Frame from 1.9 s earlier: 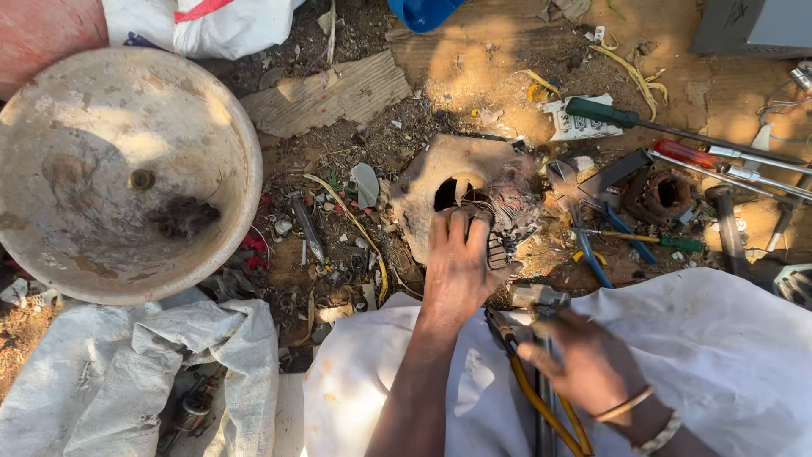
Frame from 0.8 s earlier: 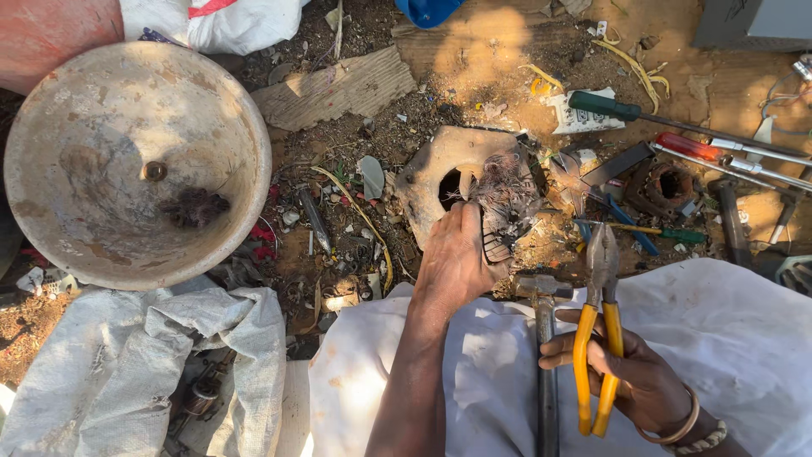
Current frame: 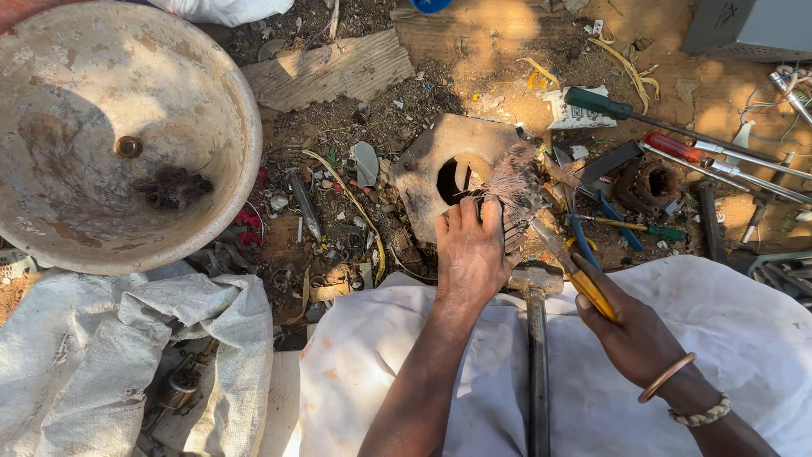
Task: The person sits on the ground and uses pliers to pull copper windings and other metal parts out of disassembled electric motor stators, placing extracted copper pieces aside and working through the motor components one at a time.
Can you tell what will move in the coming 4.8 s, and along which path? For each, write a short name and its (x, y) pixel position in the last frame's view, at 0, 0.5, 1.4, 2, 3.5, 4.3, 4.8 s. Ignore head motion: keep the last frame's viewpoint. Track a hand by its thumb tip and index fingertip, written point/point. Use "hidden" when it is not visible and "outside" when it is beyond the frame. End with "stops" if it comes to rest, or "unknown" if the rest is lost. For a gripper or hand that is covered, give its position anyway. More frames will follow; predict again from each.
yellow-handled pliers: (577, 272) (554, 276) (542, 247) (552, 294) (554, 280) (524, 264) (536, 266)
motor armature with copper windings: (507, 213) (503, 216) (511, 177) (497, 215) (497, 214) (487, 194) (478, 225)
left hand: (508, 256)/(492, 215) (513, 253)/(484, 199) (542, 209)/(500, 160) (518, 243)/(474, 199) (507, 245)/(475, 194) (518, 221)/(484, 174) (491, 258)/(461, 217)
right hand: (575, 299)/(578, 260) (556, 298)/(552, 284) (553, 249)/(527, 273) (573, 309)/(531, 288) (549, 281)/(542, 301) (521, 261)/(500, 278) (538, 293)/(540, 259)

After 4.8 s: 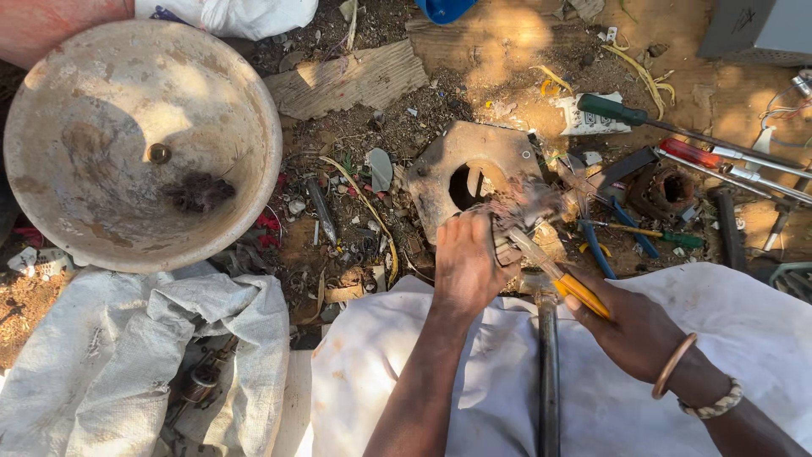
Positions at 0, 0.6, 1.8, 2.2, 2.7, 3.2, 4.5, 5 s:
yellow-handled pliers: (565, 277) (582, 290) (651, 216) (581, 311) (661, 307) (639, 323) (683, 401) (625, 377)
motor armature with copper windings: (504, 234) (509, 232) (489, 215) (490, 216) (462, 208) (440, 207) stops
small clump of copper wire: hidden hidden hidden (569, 206) hidden hidden (550, 275) (337, 211)
left hand: (517, 268)/(487, 225) (516, 270)/(488, 227) (518, 218)/(479, 185) (520, 247)/(476, 197) (499, 246)/(439, 212) (460, 204)/(430, 204) (718, 306)/(726, 284) (471, 189)/(479, 213)
right hand: (567, 305)/(569, 270) (582, 298)/(571, 281) (668, 203)/(652, 191) (580, 299)/(555, 304) (662, 312)/(626, 301) (633, 316)/(619, 337) (688, 401)/(644, 419) (652, 400)/(603, 377)

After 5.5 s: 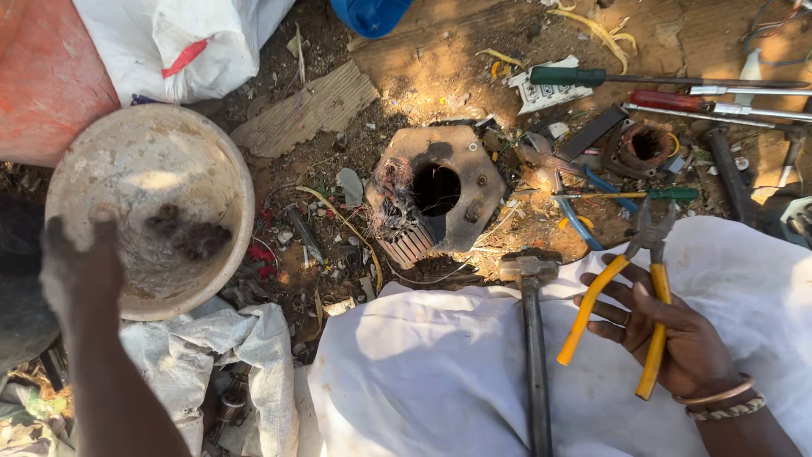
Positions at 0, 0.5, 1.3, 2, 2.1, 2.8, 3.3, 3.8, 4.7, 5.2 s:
yellow-handled pliers: (634, 286) (618, 278) (661, 261) (647, 270) (643, 273) (626, 277) (601, 279) (562, 284) (558, 284) (551, 283)
left hand: (112, 203)/(61, 205) (360, 192)/(341, 186) (623, 160)/(594, 164) (412, 248)/(412, 236) (255, 242)/(252, 240) (437, 263)/(379, 204) (403, 207)/(359, 163) (374, 222)/(340, 172) (409, 213)/(405, 199) (421, 202)/(420, 198)
right hand: (639, 285)/(610, 265) (624, 271)/(603, 259) (671, 254)/(635, 240) (657, 266)/(629, 251) (652, 269)/(626, 255) (636, 271)/(611, 260) (605, 275)/(580, 261) (561, 280)/(542, 269) (561, 287)/(538, 271) (554, 286)/(534, 272)

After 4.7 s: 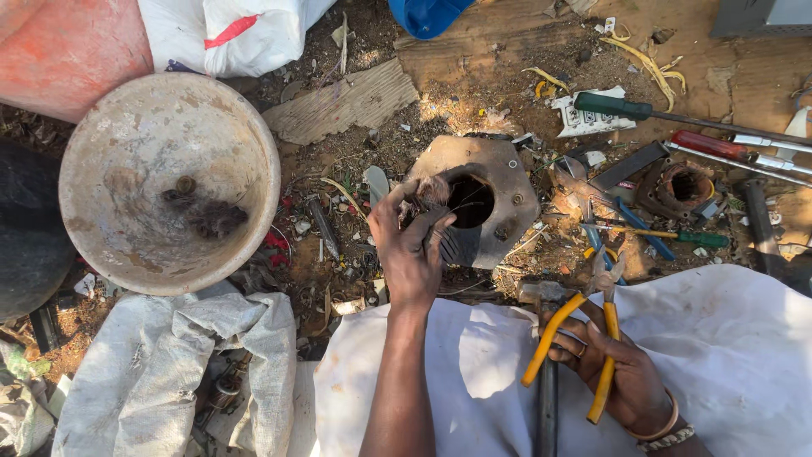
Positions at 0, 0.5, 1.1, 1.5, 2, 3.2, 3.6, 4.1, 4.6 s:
yellow-handled pliers: (589, 317) (581, 315) (574, 313) (569, 317) (564, 318) (548, 321) (531, 307) (534, 290) (544, 274)
left hand: (449, 223)/(447, 207) (464, 213)/(463, 209) (341, 204)/(345, 196) (266, 194)/(199, 206) (426, 207)/(408, 170) (425, 207)/(416, 195) (428, 219)/(414, 213) (427, 216)/(415, 204) (439, 217)/(423, 211)
right hand: (593, 322)/(567, 300) (586, 319)/(562, 300) (579, 314)/(554, 296) (572, 312)/(553, 295) (568, 325)/(553, 301) (548, 342)/(550, 320) (528, 334)/(531, 284) (556, 310)/(511, 261) (594, 294)/(540, 243)

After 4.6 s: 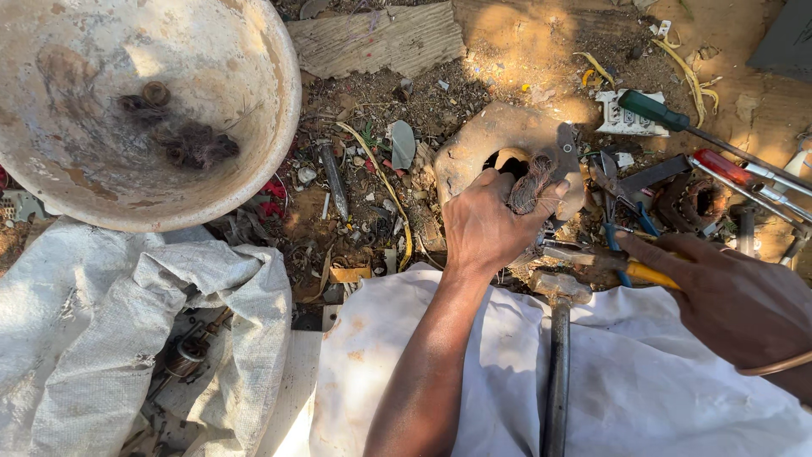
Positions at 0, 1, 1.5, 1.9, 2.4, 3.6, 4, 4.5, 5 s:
yellow-handled pliers: (628, 268) (641, 270) (609, 279) (572, 290) (605, 276) (558, 282) (568, 306) (573, 232) (532, 207)
motor armature with copper windings: (533, 207) (534, 208) (520, 210) (516, 200) (526, 206) (506, 205) (508, 211) (512, 222) (496, 206)
left hand: (563, 190)/(524, 180) (565, 187)/(520, 172) (535, 183)/(522, 181) (520, 164)/(522, 173) (541, 181)/(525, 184) (501, 176)/(509, 194) (496, 171)/(501, 178) (495, 166)/(493, 160) (522, 227)/(452, 144)
right hand: (688, 295)/(629, 236) (679, 304)/(629, 246) (605, 300)/(625, 314) (577, 287)/(544, 298) (615, 303)/(603, 255) (564, 286)/(535, 284) (576, 292)/(528, 282) (507, 272)/(560, 215) (492, 250)/(534, 193)

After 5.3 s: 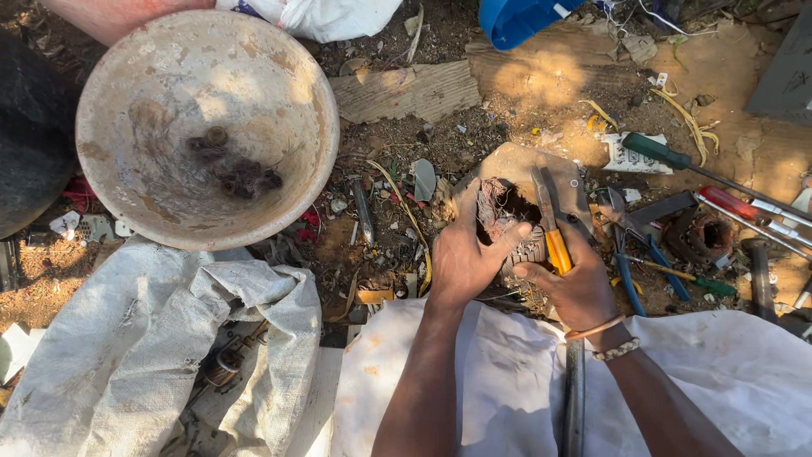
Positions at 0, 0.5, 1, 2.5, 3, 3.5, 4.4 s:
yellow-handled pliers: (552, 231) (552, 227) (554, 234) (651, 296) (640, 305) (703, 303) (667, 309)
motor armature with copper windings: (515, 235) (515, 236) (516, 245) (538, 247) (544, 248) (544, 248) (551, 251)
left hand: (529, 228)/(474, 180) (510, 210)/(473, 184) (520, 252)/(512, 220) (550, 238)/(541, 225) (555, 244)/(550, 228) (556, 232)/(550, 222) (556, 226)/(549, 214)
right hand: (510, 269)/(538, 222) (521, 263)/(542, 219) (522, 270)/(537, 220) (677, 332)/(654, 271) (687, 338)/(628, 282) (708, 310)/(716, 249) (664, 331)/(667, 293)

